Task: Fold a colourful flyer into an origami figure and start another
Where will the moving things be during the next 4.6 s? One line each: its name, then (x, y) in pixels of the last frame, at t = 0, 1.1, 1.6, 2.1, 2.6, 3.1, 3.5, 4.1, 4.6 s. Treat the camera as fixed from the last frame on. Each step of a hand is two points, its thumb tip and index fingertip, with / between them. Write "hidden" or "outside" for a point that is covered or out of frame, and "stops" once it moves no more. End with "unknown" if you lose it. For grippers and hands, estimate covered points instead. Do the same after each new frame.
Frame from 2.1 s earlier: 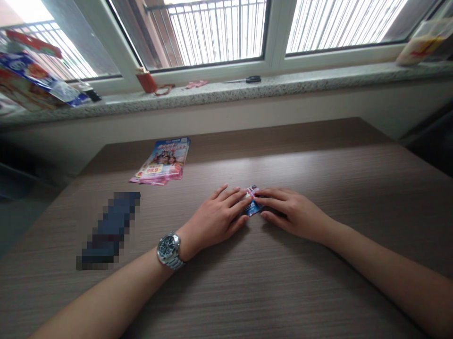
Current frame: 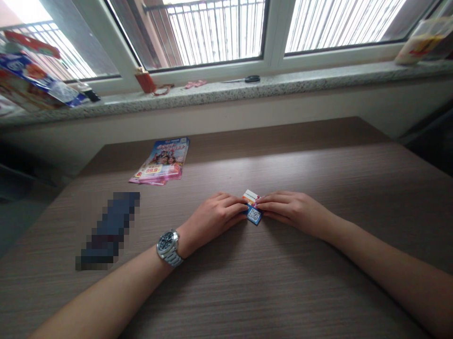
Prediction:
folded colourful flyer: (252, 206) (251, 201) (252, 199) (251, 198) (250, 198) (252, 199) (252, 200) (252, 200) (254, 197)
left hand: (247, 218)/(251, 212) (244, 211)/(245, 209) (242, 203)/(245, 199) (243, 204)/(248, 200) (245, 208)/(254, 200) (244, 207)/(255, 202) (244, 209)/(255, 205) (242, 204)/(248, 198) (245, 200)/(245, 196)
right hand: (266, 214)/(253, 211) (266, 209)/(259, 208) (264, 201)/(261, 203) (262, 201)/(253, 201) (261, 204)/(252, 201) (259, 203)/(251, 197) (256, 205)/(249, 195) (259, 206)/(257, 195) (262, 206)/(263, 191)

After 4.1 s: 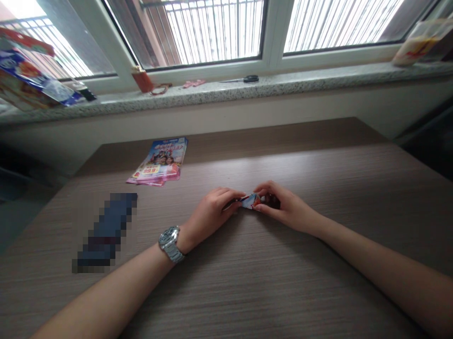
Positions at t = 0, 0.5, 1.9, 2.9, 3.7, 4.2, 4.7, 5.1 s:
folded colourful flyer: (251, 201) (253, 198) (256, 203) (256, 204) (253, 205) (253, 207) stops
left hand: (241, 204)/(247, 199) (243, 200)/(243, 197) (245, 203)/(245, 204) (243, 201)/(241, 204) (245, 203)/(243, 208) (249, 206)/(251, 204) (249, 207)/(250, 208) (250, 208)/(251, 211)
right hand: (258, 207)/(255, 195) (260, 207)/(261, 192) (262, 200)/(262, 204) (262, 200)/(261, 204) (260, 204)/(259, 206) (259, 204)/(257, 207) stops

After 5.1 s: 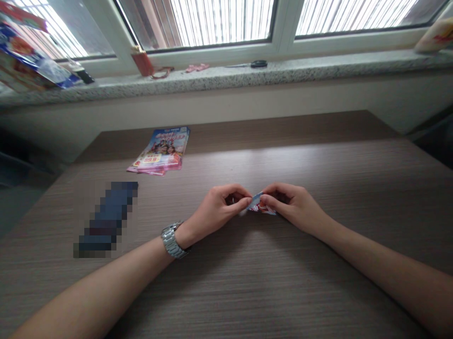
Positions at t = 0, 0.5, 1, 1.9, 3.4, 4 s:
folded colourful flyer: (257, 202) (257, 203) (252, 197) (252, 205) (248, 198) (247, 200)
left hand: (253, 201)/(253, 203) (253, 203)/(252, 205) (250, 195)/(249, 197) (255, 201)/(255, 203) (246, 191)/(244, 193) (247, 193)/(246, 195)
right hand: (261, 200)/(260, 201) (260, 200)/(260, 203) (259, 203)/(258, 201) (260, 206)/(262, 210) (270, 194)/(262, 196) (265, 199)/(262, 199)

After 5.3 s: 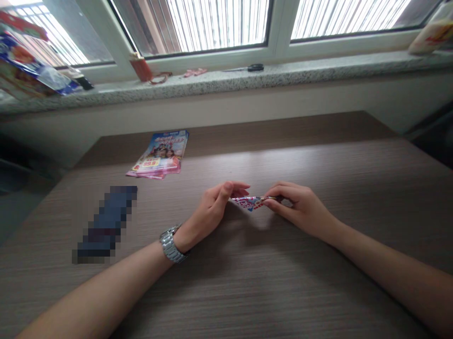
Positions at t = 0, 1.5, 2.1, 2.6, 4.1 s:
folded colourful flyer: (249, 202) (254, 215) (253, 209) (254, 210) (254, 203)
left hand: (234, 183)/(250, 189) (255, 209)/(254, 212) (252, 204)/(251, 207) (255, 206)/(255, 205) (247, 199)/(246, 204)
right hand: (265, 203)/(263, 204) (259, 210)/(264, 217) (263, 204)/(261, 208) (261, 205)/(259, 209) (265, 199)/(263, 202)

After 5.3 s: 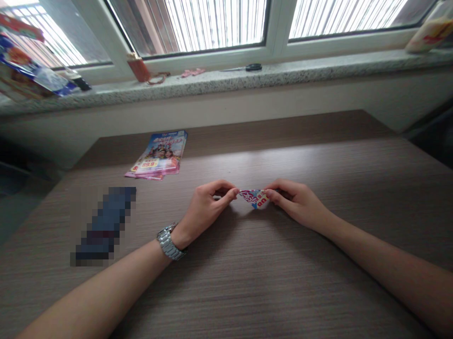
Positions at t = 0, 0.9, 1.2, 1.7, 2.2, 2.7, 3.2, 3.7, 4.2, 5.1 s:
folded colourful flyer: (254, 198) (254, 198) (257, 200) (250, 193) stops
left hand: (240, 191)/(238, 195) (238, 197)/(244, 187) (251, 221)/(263, 201) (251, 223)/(255, 197) (250, 229)/(257, 200) (248, 230)/(257, 201) (249, 227)/(256, 201) (247, 218)/(254, 194) (243, 210)/(249, 188) (244, 212)/(251, 198)
right hand: (266, 194)/(262, 197) (264, 195)/(261, 194) (265, 195)/(260, 193) (255, 210)/(248, 185) (254, 213)/(249, 186) (261, 210)/(255, 184) (264, 209)/(256, 185) (266, 208)/(254, 190) (263, 212)/(248, 195) (263, 208)/(252, 198)

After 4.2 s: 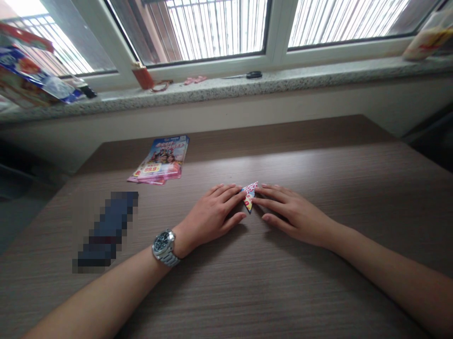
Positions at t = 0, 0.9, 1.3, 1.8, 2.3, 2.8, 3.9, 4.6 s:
folded colourful flyer: (250, 196) (251, 199) (253, 206) (253, 206) (252, 207) (251, 206) (250, 198) (247, 199)
left hand: (245, 216)/(250, 194) (246, 218)/(253, 203) (247, 216)/(254, 208) (248, 215)/(253, 208) (249, 215)/(253, 208) (248, 213)/(252, 209) (240, 204)/(246, 199) (242, 204)/(250, 196)
right hand: (265, 217)/(250, 200) (264, 213)/(253, 203) (263, 212)/(252, 206) (261, 213)/(253, 210) (261, 214)/(253, 210) (262, 213)/(253, 209) (262, 221)/(247, 208) (260, 221)/(247, 207)

